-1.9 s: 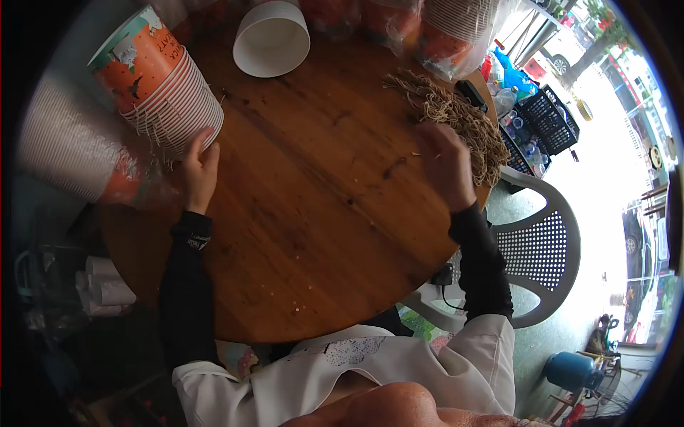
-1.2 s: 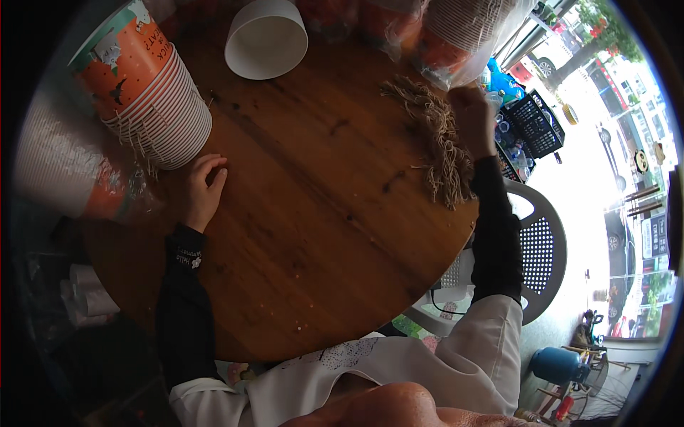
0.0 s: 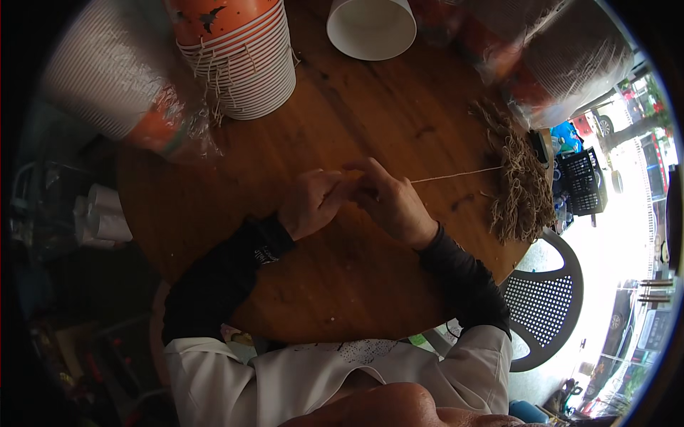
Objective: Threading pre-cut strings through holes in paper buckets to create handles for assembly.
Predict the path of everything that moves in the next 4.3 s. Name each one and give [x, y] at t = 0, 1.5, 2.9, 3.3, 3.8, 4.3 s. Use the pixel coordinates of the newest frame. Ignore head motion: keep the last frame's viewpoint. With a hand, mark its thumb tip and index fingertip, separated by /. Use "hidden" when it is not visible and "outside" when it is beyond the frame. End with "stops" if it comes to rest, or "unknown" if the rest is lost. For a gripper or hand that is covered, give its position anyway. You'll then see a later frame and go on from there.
orange Halloween paper bucket: [371, 25] [369, 21] [317, 165] [331, 153] [349, 123] [353, 129]
piece of twine string: [438, 177] [435, 99] [476, 172] [459, 172] [431, 169] [434, 171]
left hand: [352, 181]/[349, 189] [333, 22]/[321, 16] [254, 150]/[239, 137] [311, 202]/[330, 206] [338, 195]/[336, 183] [340, 195]/[338, 180]
right hand: [354, 192]/[350, 164] [437, 103]/[435, 106] [432, 141]/[427, 141] [413, 162]/[410, 156] [374, 189]/[375, 183] [375, 193]/[377, 185]

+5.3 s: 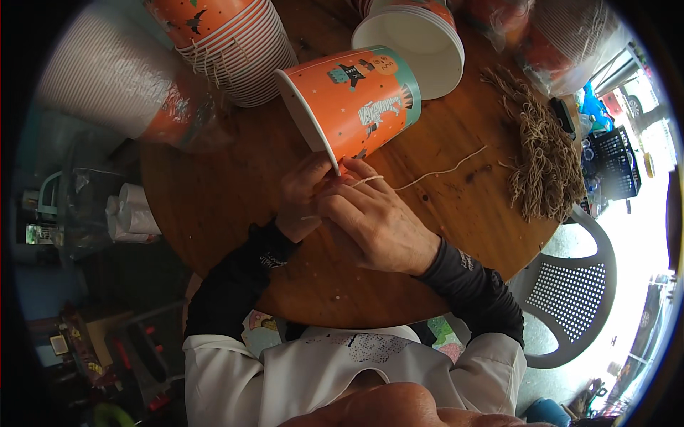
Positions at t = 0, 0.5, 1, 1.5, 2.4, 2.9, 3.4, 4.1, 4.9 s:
orange Halloween paper bucket: [351, 104] [373, 107] [365, 108] [324, 107] [318, 100] [320, 87] [332, 82] [354, 76] [360, 76]
piece of twine string: [411, 184] [433, 172] [434, 173] [437, 173] [433, 175] [451, 172] [475, 157] [408, 150] [399, 130]
left hand: [347, 180]/[346, 163] [345, 175]/[334, 173] [349, 177]/[341, 177] [349, 173]/[350, 163] [346, 170]/[348, 164] [361, 140]/[361, 129] [380, 139]/[388, 131] [373, 132]/[374, 130] [372, 138]/[369, 130]
right hand: [340, 222]/[327, 212] [375, 177]/[378, 173] [371, 173]/[377, 171] [371, 168]/[377, 160] [363, 169]/[366, 147] [379, 158]/[382, 140] [402, 144]/[406, 135] [392, 147]/[388, 123] [407, 136]/[413, 128]

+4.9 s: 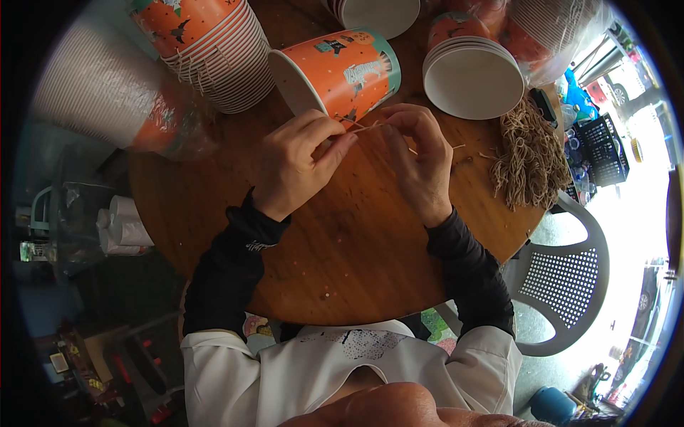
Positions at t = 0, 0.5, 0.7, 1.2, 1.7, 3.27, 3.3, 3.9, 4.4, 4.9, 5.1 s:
orange Halloween paper bucket: [336, 77] [341, 78] [338, 78] [340, 82] [347, 83] [352, 86] [352, 86] [352, 87] [353, 88] [365, 94] [365, 98]
piece of twine string: [376, 127] [385, 152] [371, 169] [377, 169] [378, 169] [377, 169] [377, 169] [379, 170] [377, 171] [392, 195] [415, 135]
left hand: [350, 137]/[346, 129] [358, 136]/[366, 129] [351, 132]/[352, 130] [364, 150]/[372, 144] [356, 141]/[363, 136] [353, 135]/[364, 139] [353, 136]/[364, 138] [358, 143]/[364, 138] [363, 149]/[368, 134] [363, 151]/[369, 145] [346, 137]/[350, 130]
right hand: [384, 132]/[390, 124] [403, 137]/[403, 126] [406, 132]/[408, 123] [385, 151]/[378, 136] [372, 149]/[374, 137] [374, 149]/[375, 136] [376, 147]/[377, 135] [389, 135]/[389, 129] [390, 136]/[385, 138] [407, 136]/[413, 117] [494, 116]/[493, 101]

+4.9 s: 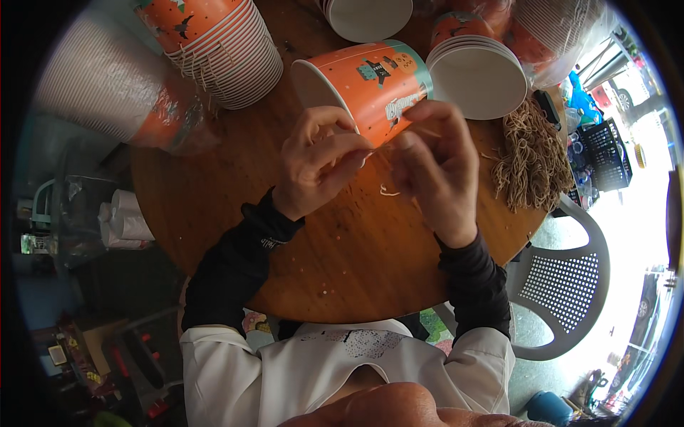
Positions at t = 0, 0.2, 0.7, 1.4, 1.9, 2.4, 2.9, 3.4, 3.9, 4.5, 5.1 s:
orange Halloween paper bucket: [363, 91] [364, 95] [362, 165] [352, 151] [379, 182] [386, 193] [362, 124] [358, 130] stops
piece of twine string: [389, 192] [413, 131] [420, 131] [428, 89] [434, 98] [436, 106] [408, 132] [429, 141] [423, 151] [430, 153] [421, 162]
left hand: [361, 148]/[367, 141] [344, 134]/[348, 127] [324, 156]/[321, 154] [371, 66]/[368, 66] [404, 107]/[404, 101] [405, 121]/[414, 112] [334, 66]/[337, 53] [304, 79]/[307, 60] [413, 243]/[423, 226] [418, 247]/[417, 245] [395, 260]/[388, 265]
right hand: [404, 132]/[411, 114] [492, 112]/[492, 98] [508, 103]/[499, 91] [468, 81]/[468, 77] [476, 39]/[472, 32] [474, 97]/[472, 79] [488, 225]/[483, 221] [496, 186]/[486, 175] [477, 202]/[471, 175] [462, 210]/[461, 187] [407, 258]/[405, 250]

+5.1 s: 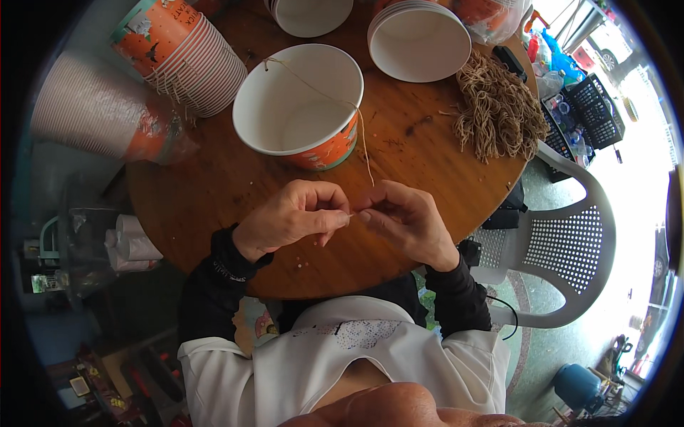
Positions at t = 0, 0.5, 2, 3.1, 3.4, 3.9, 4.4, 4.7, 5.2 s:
orange Halloween paper bucket: [299, 106] [299, 106] [299, 106] [297, 112] [294, 116] [277, 171] [285, 145] [335, 105] [353, 109]
piece of twine string: [360, 120] [360, 112] [355, 104] [351, 102] [351, 106] [241, 127] [302, 128] [323, 139] [358, 87]
left hand: [349, 215]/[347, 222] [356, 198]/[345, 209] [339, 168]/[332, 131] [331, 157]/[340, 134] [328, 151]/[335, 143] [327, 183]/[335, 174] [314, 182]/[315, 172] [301, 136]/[303, 131] [333, 146]/[343, 123]
right hand: [365, 214]/[363, 207] [368, 208]/[370, 201] [368, 167]/[367, 167] [347, 158]/[354, 150] [345, 166]/[351, 155] [336, 139]/[323, 114] [335, 156]/[322, 130] [333, 155]/[344, 143] [344, 140]/[337, 126]

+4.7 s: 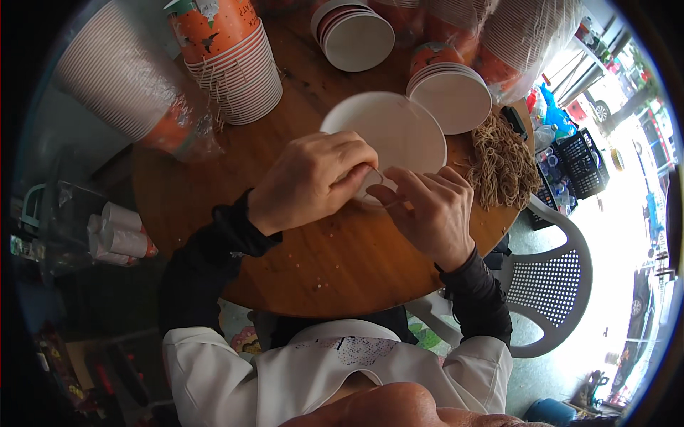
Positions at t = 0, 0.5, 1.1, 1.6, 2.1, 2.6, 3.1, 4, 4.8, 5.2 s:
orange Halloween paper bucket: [383, 144] [396, 153] stops
piece of twine string: [379, 174] [416, 136] [422, 143] [400, 166] [402, 147] [415, 156] [407, 153] [420, 146] stops
left hand: [360, 167]/[366, 164] [385, 181]/[393, 163] [375, 151]/[373, 151] [390, 170]/[393, 172] [397, 165]/[399, 168] [404, 182]/[403, 179] [391, 167]/[390, 175] [392, 168]/[395, 165] stops
right hand: [383, 189]/[396, 181] [395, 178]/[393, 165] [416, 182]/[412, 169] [419, 164]/[423, 147] [408, 194]/[409, 182] [440, 187]/[443, 176] [426, 202]/[422, 180] [405, 175]/[405, 166] [404, 182]/[409, 175] [408, 179]/[410, 168]

